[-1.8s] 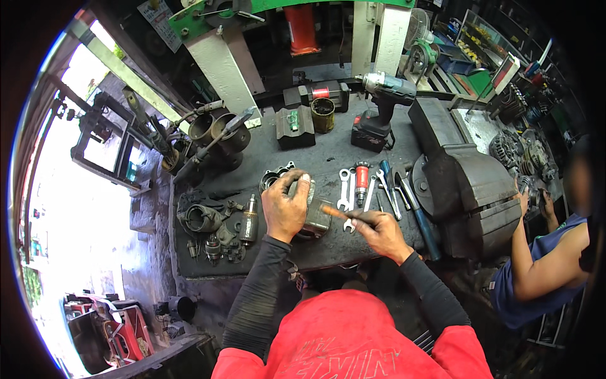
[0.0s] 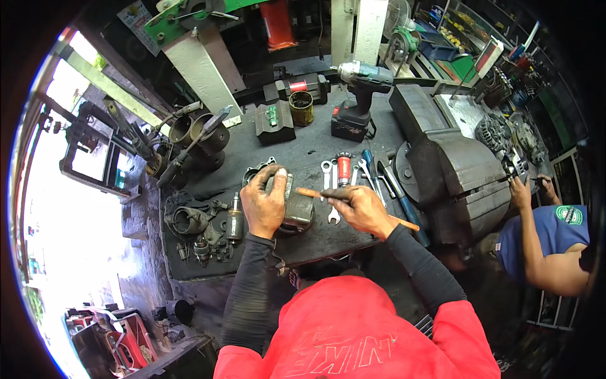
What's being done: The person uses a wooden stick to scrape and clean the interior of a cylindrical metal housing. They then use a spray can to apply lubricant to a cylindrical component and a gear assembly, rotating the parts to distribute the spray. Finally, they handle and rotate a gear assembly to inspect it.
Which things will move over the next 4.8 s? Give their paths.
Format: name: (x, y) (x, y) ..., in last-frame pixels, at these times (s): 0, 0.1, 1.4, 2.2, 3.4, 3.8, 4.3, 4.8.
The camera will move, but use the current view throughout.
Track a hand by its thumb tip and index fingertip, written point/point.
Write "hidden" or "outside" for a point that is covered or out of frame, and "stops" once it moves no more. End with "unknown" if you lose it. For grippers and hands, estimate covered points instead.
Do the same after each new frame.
orange hacksaw blade: (358, 208) (357, 211) (359, 205) (358, 211) (359, 214) (363, 216) (365, 212) (371, 207)
right hand: (331, 207)/(326, 198) (330, 208)/(325, 199) (329, 210)/(321, 195) (326, 215)/(321, 206) (330, 221)/(324, 213) (337, 219)/(331, 209) (332, 218)/(326, 208) (333, 215)/(328, 206)

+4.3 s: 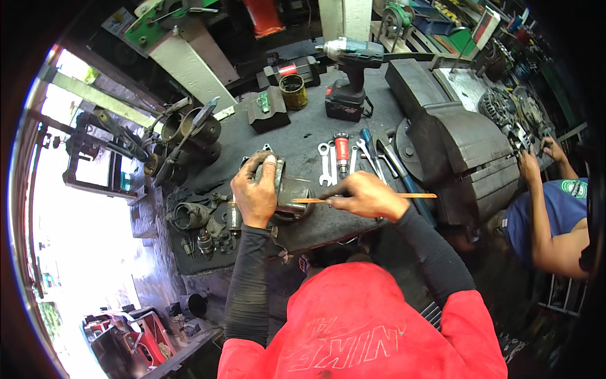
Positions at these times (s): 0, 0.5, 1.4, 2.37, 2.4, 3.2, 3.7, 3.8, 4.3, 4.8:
orange hacksaw blade: (365, 197) (370, 192) (366, 189) (357, 209) (357, 210) (343, 198) (346, 208) (346, 214) (352, 225) (351, 240)
cast metal starter housing: (289, 191) (288, 192) (288, 192) (288, 190) (287, 190) (284, 193) (284, 191) (283, 192) (276, 204) (276, 205)
left hand: (270, 159)/(269, 156) (269, 158)/(267, 155) (269, 158)/(268, 155) (269, 158)/(268, 155) (269, 159)/(268, 155) (278, 163)/(273, 161) (269, 194)/(264, 181) (268, 199)/(263, 185) (252, 210)/(248, 198) (256, 208)/(265, 204)
right hand: (330, 206)/(324, 196) (330, 203)/(325, 193) (328, 198)/(327, 191) (323, 205)/(320, 198) (321, 205)/(317, 197) (304, 199)/(305, 194) (306, 216)/(309, 211) (306, 224)/(305, 218) (313, 228)/(305, 217) (315, 242)/(306, 228)

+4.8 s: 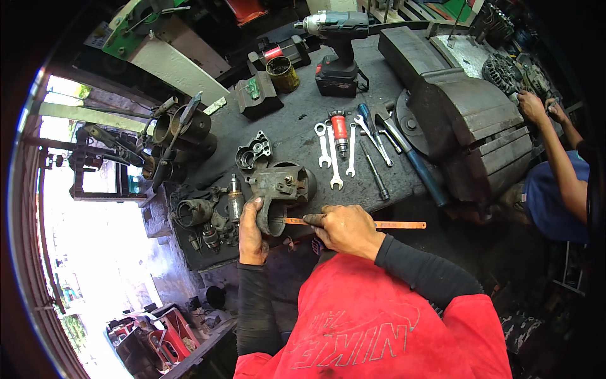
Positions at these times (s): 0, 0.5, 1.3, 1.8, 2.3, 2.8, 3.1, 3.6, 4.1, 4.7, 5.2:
orange hacksaw blade: (355, 224) (343, 223) (354, 188) (343, 196) (386, 171) (373, 142) (344, 109) (338, 115) (342, 109) (352, 121) (360, 133)
cast metal starter housing: (275, 192) (275, 193) (258, 196) (265, 185) (275, 180) (278, 179) (283, 177) (287, 176) stops
left hand: (254, 198)/(264, 192) (259, 198)/(267, 191) (284, 209)/(220, 181) (288, 194)/(226, 166) (268, 172)/(244, 141) (286, 157)/(281, 130) (269, 129)/(273, 131) (283, 128)/(282, 129) (287, 129)/(285, 129) stops
right hand: (318, 228)/(307, 214) (303, 224)/(300, 218) (331, 193)/(322, 178) (324, 199)/(300, 175) (345, 175)/(323, 160) (336, 155)/(323, 147) (314, 142)/(301, 136) (309, 146)/(299, 140) (314, 154)/(303, 148) (314, 159)/(307, 151) (313, 160)/(307, 151)

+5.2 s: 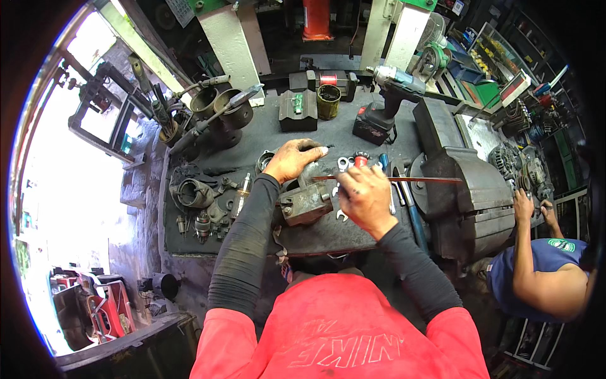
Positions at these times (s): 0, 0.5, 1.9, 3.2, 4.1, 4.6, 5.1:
orange hacksaw blade: (388, 179) (384, 176) (380, 162) (388, 171) (394, 170) (401, 166) (409, 188)
left hand: (324, 152)/(318, 150) (324, 152)/(319, 149) (323, 153)/(318, 151) (328, 156)/(324, 152) (329, 156)/(325, 153) (329, 155)/(325, 152) (299, 162)/(296, 154)
right hand: (340, 188)/(340, 178) (341, 189)/(339, 180) (342, 181)/(340, 171) (345, 189)/(346, 182) (364, 191)/(352, 181) (366, 186)/(355, 175) (365, 192)/(359, 181)

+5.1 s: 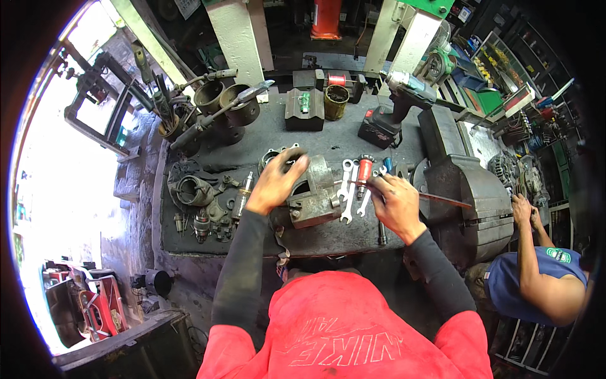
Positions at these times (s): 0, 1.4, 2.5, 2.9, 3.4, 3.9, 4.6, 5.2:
orange hacksaw blade: (417, 194) (378, 237) (411, 168) (474, 183) (485, 207) stops
cast metal starter housing: (313, 196) (295, 195) (307, 197) stops
cylindrical motor armature with gear shaft: (242, 199) (242, 199) (247, 202) (249, 197) (240, 219) (240, 254) (226, 271) (249, 260)
dark sandpaper strip: (280, 243) (280, 243) (280, 243) (280, 243) (280, 243) (280, 243) (288, 234) (276, 256)
left hand: (307, 163)/(303, 154) (329, 219)/(307, 200) (243, 226)/(233, 216) (255, 206)/(235, 194) (237, 214)/(239, 214) (249, 255)/(247, 253) (230, 275)/(232, 268) (252, 267)/(255, 250)
right hand: (373, 196)/(367, 185) (365, 228)/(362, 210) (412, 176)/(409, 150) (465, 193)/(458, 175) (485, 223)/(479, 203) (323, 265)/(317, 253) (278, 211)/(281, 204) (274, 258)/(273, 248)

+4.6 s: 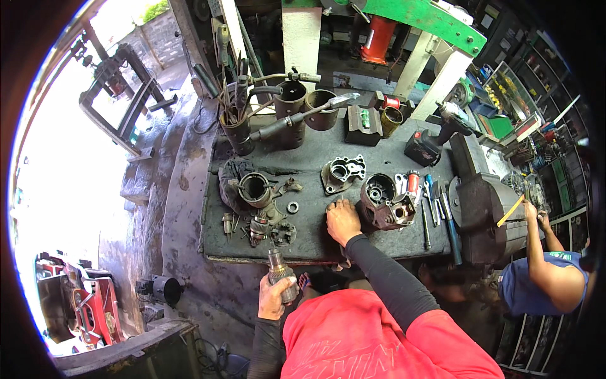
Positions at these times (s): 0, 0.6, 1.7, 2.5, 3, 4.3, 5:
cylindrical motor armature with gear shaft: (281, 277) (327, 265) (331, 308) (348, 286) (336, 278) (338, 247) (336, 247)
dark sandpaper strip: (339, 242) (343, 258) (337, 284) (358, 276) (341, 283) (349, 259) (360, 271)
left hand: (290, 280)/(290, 273) (329, 267)/(328, 251) (328, 318)/(326, 294) (344, 294)/(339, 281) (334, 263)/(315, 244) (351, 231)/(335, 226) (346, 229)/(330, 224)
right hand: (331, 218)/(334, 212) (345, 260)/(342, 251) (355, 307)/(347, 296) (359, 279)/(360, 267) (338, 288)/(341, 274) (336, 275)/(336, 271) (341, 264)/(350, 251)

